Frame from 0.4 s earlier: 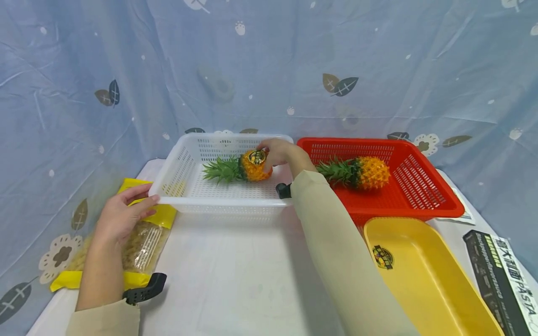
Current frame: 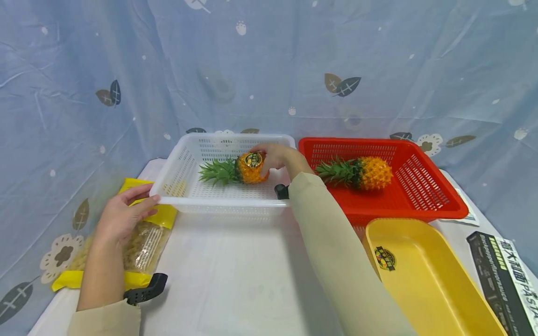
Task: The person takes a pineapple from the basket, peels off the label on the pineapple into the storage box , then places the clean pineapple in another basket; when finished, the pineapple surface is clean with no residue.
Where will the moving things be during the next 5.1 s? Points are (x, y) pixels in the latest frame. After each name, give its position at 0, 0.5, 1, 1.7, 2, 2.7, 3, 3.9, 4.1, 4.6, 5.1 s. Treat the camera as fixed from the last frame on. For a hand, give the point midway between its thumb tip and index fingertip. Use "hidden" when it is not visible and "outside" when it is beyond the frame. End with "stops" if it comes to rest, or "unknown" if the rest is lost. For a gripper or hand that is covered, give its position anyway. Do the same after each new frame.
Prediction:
pineapple with green leafy crown: (243, 169) (243, 168) (243, 169) (238, 162) (237, 152) (242, 145) (247, 147) (266, 172) (272, 184) (281, 213) (281, 247)
round black and yellow label sticker: (254, 161) (255, 158) (256, 157) (250, 150) (250, 140) (256, 131) (266, 132) (288, 157) (295, 169) (304, 198) (303, 233)
right hand: (255, 164) (256, 163) (256, 164) (252, 156) (253, 146) (259, 137) (266, 140) (291, 167) (298, 179) (309, 209) (310, 243)

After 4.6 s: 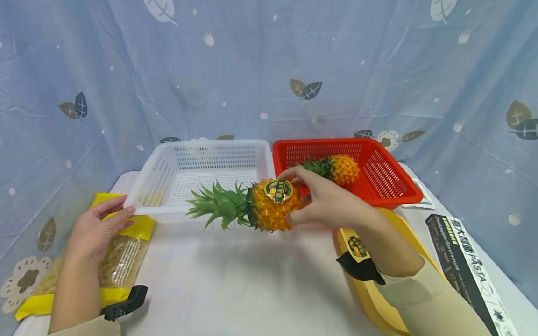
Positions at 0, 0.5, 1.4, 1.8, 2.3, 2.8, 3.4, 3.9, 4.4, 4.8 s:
pineapple with green leafy crown: (258, 206) (261, 240) (259, 260) (260, 261) (260, 260) (261, 260) stops
round black and yellow label sticker: (279, 190) (281, 224) (277, 247) stops
left hand: (133, 203) (132, 203) (133, 202) (127, 202) (150, 190) (239, 234) (264, 255) stops
right hand: (285, 201) (288, 234) (283, 258) (284, 258) (284, 258) (284, 259) (284, 258) (286, 246) (285, 244) (287, 241)

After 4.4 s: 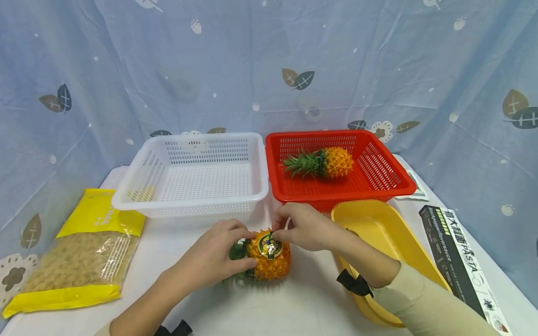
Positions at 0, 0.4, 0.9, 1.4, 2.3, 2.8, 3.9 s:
round black and yellow label sticker: (271, 245) (270, 243) (283, 235) (322, 236) (373, 235) (376, 240) (374, 241)
right hand: (276, 238) (278, 235) (290, 227) (327, 227) (379, 229) (381, 234) (375, 227)

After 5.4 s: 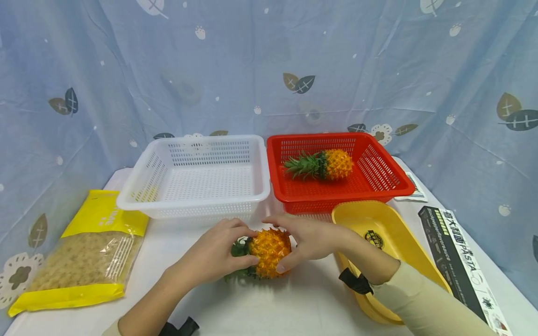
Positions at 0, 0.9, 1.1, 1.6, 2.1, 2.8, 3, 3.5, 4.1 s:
pineapple with green leafy crown: (256, 254) (256, 250) (261, 251) (285, 227) (316, 191) (330, 170) (331, 169) (333, 172) (333, 181)
left hand: (258, 251) (247, 235) (237, 225) (218, 212) (205, 207) stops
right hand: (270, 245) (272, 247) (279, 246) (306, 219) (339, 183) (350, 162) (350, 160) (351, 165) (348, 175)

